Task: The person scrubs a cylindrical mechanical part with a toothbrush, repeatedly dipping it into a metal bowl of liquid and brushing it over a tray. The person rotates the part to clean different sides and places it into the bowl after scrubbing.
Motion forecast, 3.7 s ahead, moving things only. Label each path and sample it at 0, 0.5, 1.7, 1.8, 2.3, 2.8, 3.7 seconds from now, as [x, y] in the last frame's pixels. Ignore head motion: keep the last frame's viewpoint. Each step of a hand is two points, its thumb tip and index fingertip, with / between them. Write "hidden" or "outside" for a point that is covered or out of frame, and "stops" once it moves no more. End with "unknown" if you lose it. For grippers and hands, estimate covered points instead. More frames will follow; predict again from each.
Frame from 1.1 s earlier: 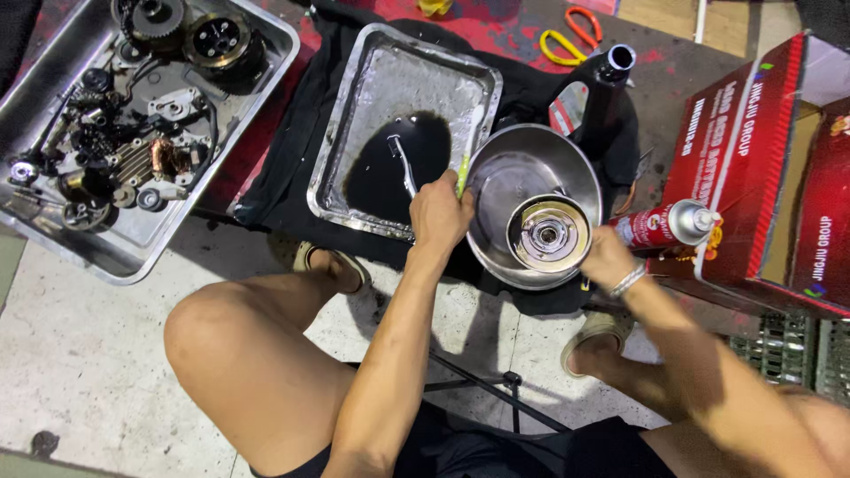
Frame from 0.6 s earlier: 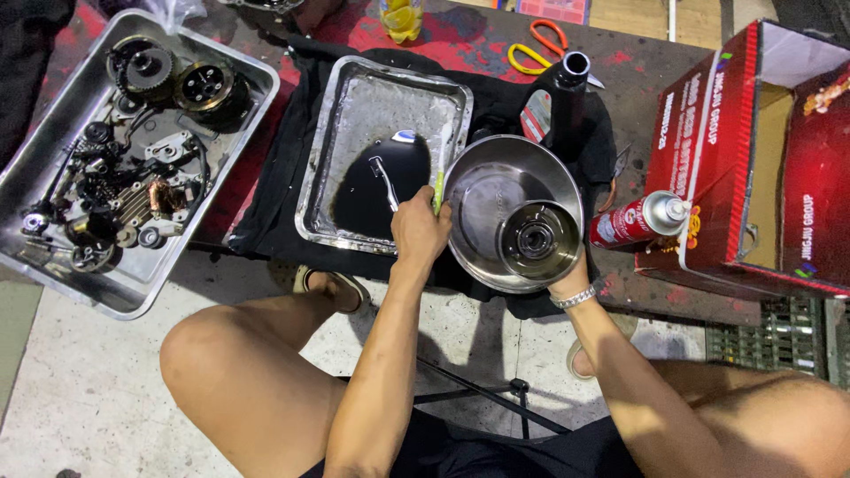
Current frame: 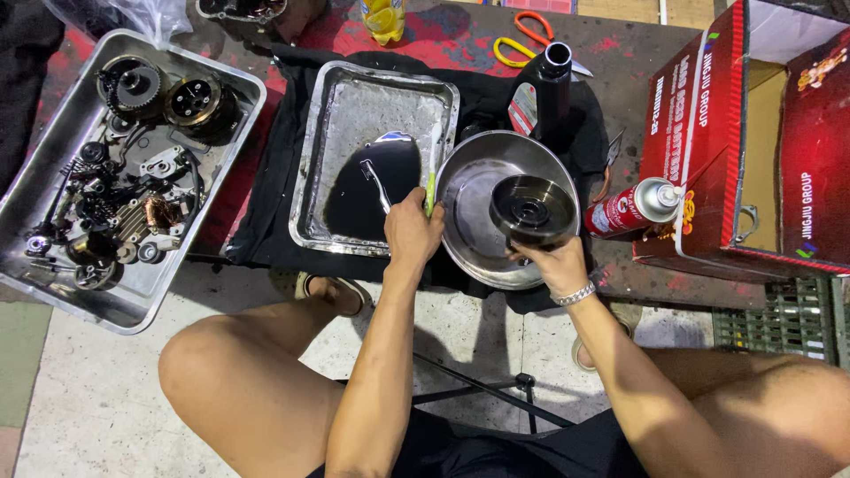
cylindrical metal part with shaft: [533, 214] [525, 217] [511, 231] [511, 237] stops
green and white toothbrush: [432, 179] [432, 182] [478, 217] stops
left hand: [440, 204]/[427, 200] [442, 207]/[428, 206] [463, 229]/[446, 207] [462, 220]/[447, 205] [464, 282]/[463, 276] [483, 299]/[460, 284] [504, 302]/[481, 285]
right hand: [517, 247]/[517, 237] [529, 236]/[531, 234] [501, 220]/[513, 222] [500, 221]/[511, 220] [502, 235]/[537, 243] [517, 285]/[515, 297] [489, 311]/[464, 311]

